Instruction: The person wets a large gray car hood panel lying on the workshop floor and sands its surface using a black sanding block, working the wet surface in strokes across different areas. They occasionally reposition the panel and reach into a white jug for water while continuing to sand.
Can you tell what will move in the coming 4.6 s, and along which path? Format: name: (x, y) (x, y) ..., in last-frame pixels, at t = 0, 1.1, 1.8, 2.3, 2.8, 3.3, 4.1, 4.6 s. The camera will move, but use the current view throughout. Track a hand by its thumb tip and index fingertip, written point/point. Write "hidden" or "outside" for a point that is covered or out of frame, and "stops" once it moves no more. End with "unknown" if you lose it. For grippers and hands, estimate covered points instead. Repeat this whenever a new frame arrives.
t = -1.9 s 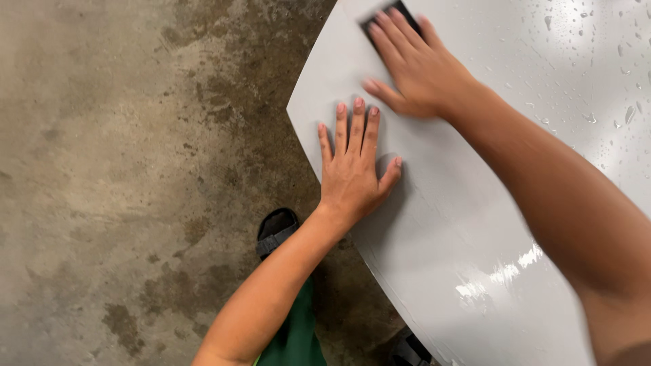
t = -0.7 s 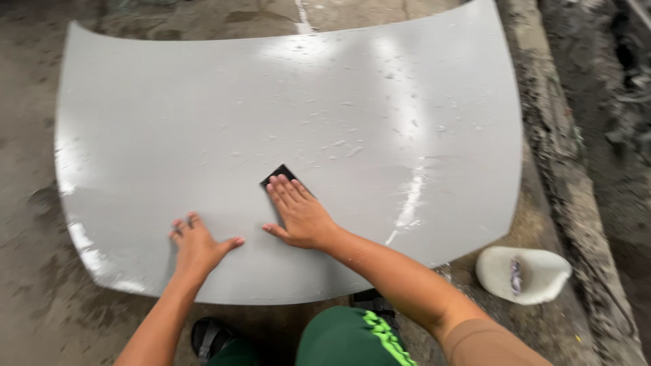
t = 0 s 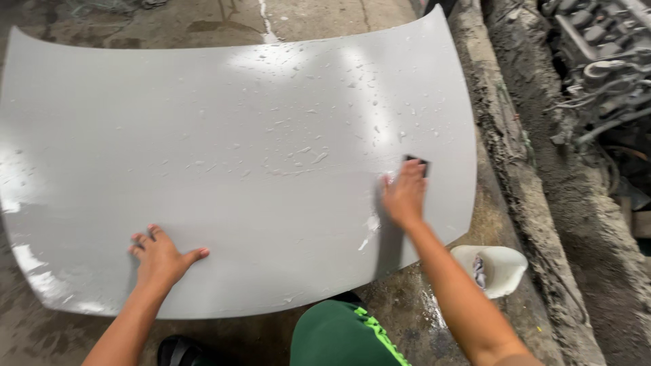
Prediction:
black sanding block: (415, 171) (265, 190) (14, 206) (219, 195) (273, 188) (43, 210) (429, 152) (297, 190)
left hand: (209, 252)/(148, 227) (225, 254)/(164, 231) (231, 259)/(166, 238) (228, 251)/(158, 237) (226, 252)/(157, 238) (237, 250)/(171, 238) (221, 252)/(158, 235) (210, 262)/(140, 242)
right hand: (383, 175)/(413, 158) (292, 226)/(261, 198) (12, 246)/outside (242, 225)/(217, 204) (300, 225)/(272, 196) (57, 244)/(35, 218) (410, 164)/(425, 140) (274, 233)/(291, 191)

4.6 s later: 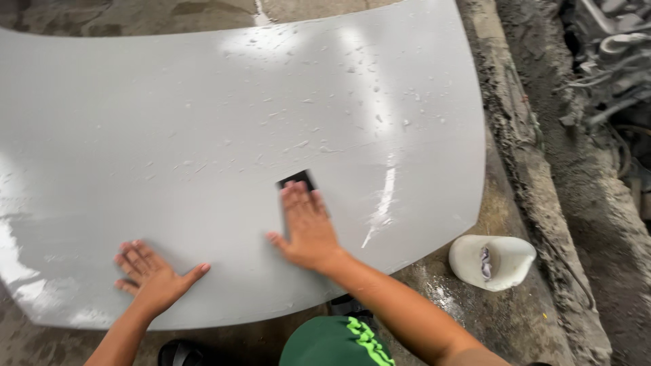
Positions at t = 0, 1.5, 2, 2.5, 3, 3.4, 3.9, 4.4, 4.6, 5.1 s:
black sanding block: (297, 188) (472, 165) (402, 210) (464, 172) (464, 201) (446, 213) (483, 200) (392, 238) (389, 241) (466, 177)
right hand: (275, 234)/(291, 189) (446, 178)/(469, 155) (375, 245)/(396, 208) (434, 184)/(461, 161) (436, 216)/(461, 195) (416, 232)/(442, 207) (456, 204)/(480, 189) (367, 267)/(385, 235) (380, 254)/(394, 222) (451, 175)/(468, 157)

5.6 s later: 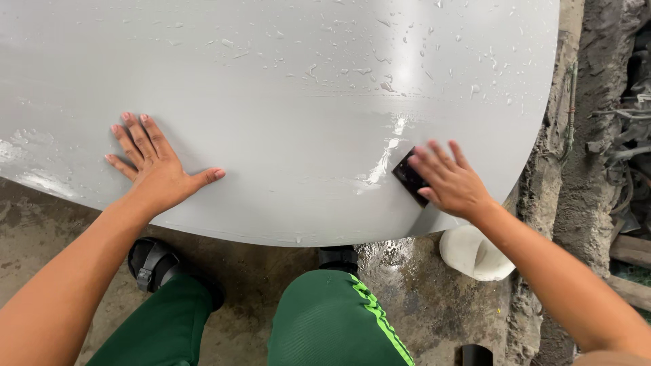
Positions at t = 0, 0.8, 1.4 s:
black sanding block: (415, 177) (421, 203) (492, 174)
right hand: (414, 190)/(409, 156) (455, 203)/(475, 177) (476, 176)/(500, 152)

